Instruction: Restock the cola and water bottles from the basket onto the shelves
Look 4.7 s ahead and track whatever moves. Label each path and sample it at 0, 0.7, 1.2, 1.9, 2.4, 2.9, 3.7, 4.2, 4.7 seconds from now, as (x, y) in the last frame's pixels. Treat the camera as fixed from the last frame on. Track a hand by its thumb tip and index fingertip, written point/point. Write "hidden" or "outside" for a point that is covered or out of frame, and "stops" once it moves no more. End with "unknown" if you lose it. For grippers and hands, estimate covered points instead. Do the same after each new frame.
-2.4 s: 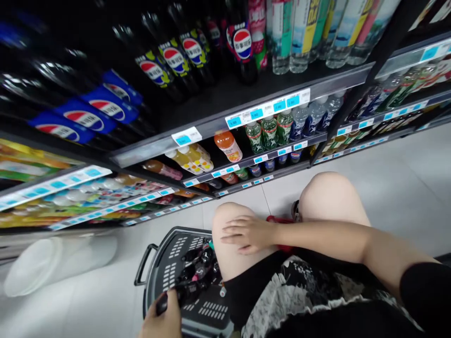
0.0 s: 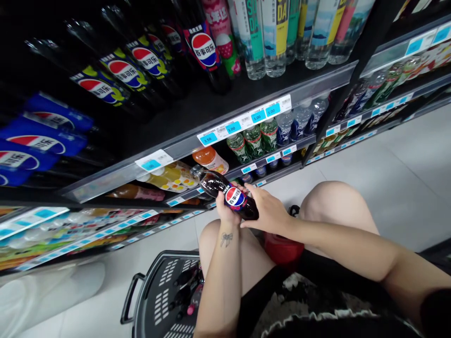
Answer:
Pepsi bottle with magenta label: (229, 194) (227, 200) (227, 199) (238, 191) (206, 194) (114, 71) (165, 57) (164, 47) (160, 43)
left hand: (219, 191)/(235, 187) (215, 201)/(235, 193) (216, 195)/(235, 185) (232, 185)/(239, 186) (226, 194)/(210, 195) (185, 84)/(149, 84) (195, 85)/(172, 76) (200, 86)/(188, 93) (199, 75)/(187, 81)
right hand: (242, 227)/(244, 184) (240, 234)/(244, 195) (240, 233)/(246, 206) (247, 222)/(253, 200) (230, 229)/(232, 193) (254, 257)/(244, 234) (249, 234)/(240, 214) (244, 235)/(236, 214) (241, 234)/(234, 214)

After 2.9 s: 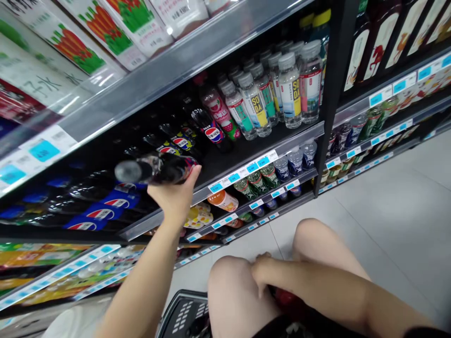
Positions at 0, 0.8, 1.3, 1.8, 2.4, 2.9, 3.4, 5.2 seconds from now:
Pepsi bottle with magenta label: (162, 170) (192, 141) (191, 135) stops
left hand: (198, 166)/(179, 167) (210, 152)/(195, 149) (213, 151)/(206, 156) (213, 143)/(205, 149) (245, 237)/(243, 245) unknown
right hand: (258, 304)/(251, 275) (254, 276)/(248, 253) (250, 277)/(244, 252) (247, 275)/(242, 253) (250, 271)/(245, 255) (267, 317)/(262, 298) outside outside

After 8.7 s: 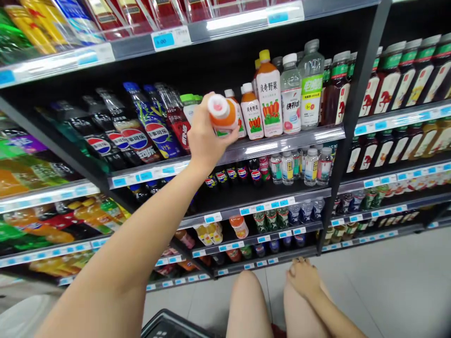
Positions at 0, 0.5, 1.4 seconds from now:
left hand: (238, 131)/(218, 106) (239, 118)/(221, 109) unknown

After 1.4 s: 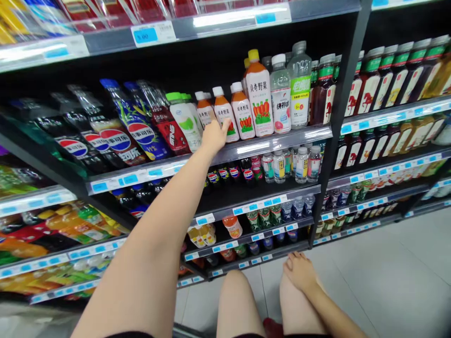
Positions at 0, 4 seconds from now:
right hand: (287, 263)/(289, 261) (262, 275)/(264, 266)

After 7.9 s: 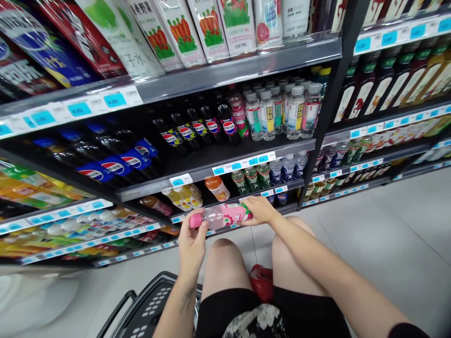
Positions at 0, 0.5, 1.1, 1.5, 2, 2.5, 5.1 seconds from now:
pink drink bottle with pink cap: (223, 216) (224, 139) (242, 124) (242, 125) (243, 121) stops
left hand: (207, 218)/(203, 211) (210, 122)/(201, 118) (239, 103)/(232, 93) (240, 120)/(235, 89) (250, 106)/(239, 90) (236, 113)/(238, 89) outside
right hand: (237, 226)/(240, 207) (234, 205)/(244, 178) (237, 208)/(234, 194) (241, 209)/(239, 196) (242, 208)/(240, 196) (246, 207)/(244, 198) (252, 224)/(259, 219)

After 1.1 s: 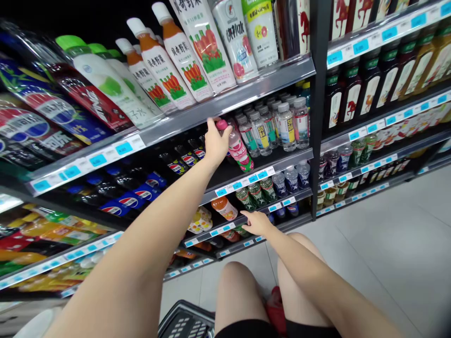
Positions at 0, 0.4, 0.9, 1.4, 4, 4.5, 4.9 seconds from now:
left hand: (230, 129)/(223, 121) (234, 143)/(225, 116) (241, 128)/(230, 116) (231, 136)/(229, 115) outside unknown
right hand: (244, 227)/(240, 212) (248, 227)/(245, 214) (248, 226)/(246, 214) (253, 225)/(251, 215) (263, 242)/(270, 235) (263, 248)/(271, 241) (262, 249)/(269, 242)

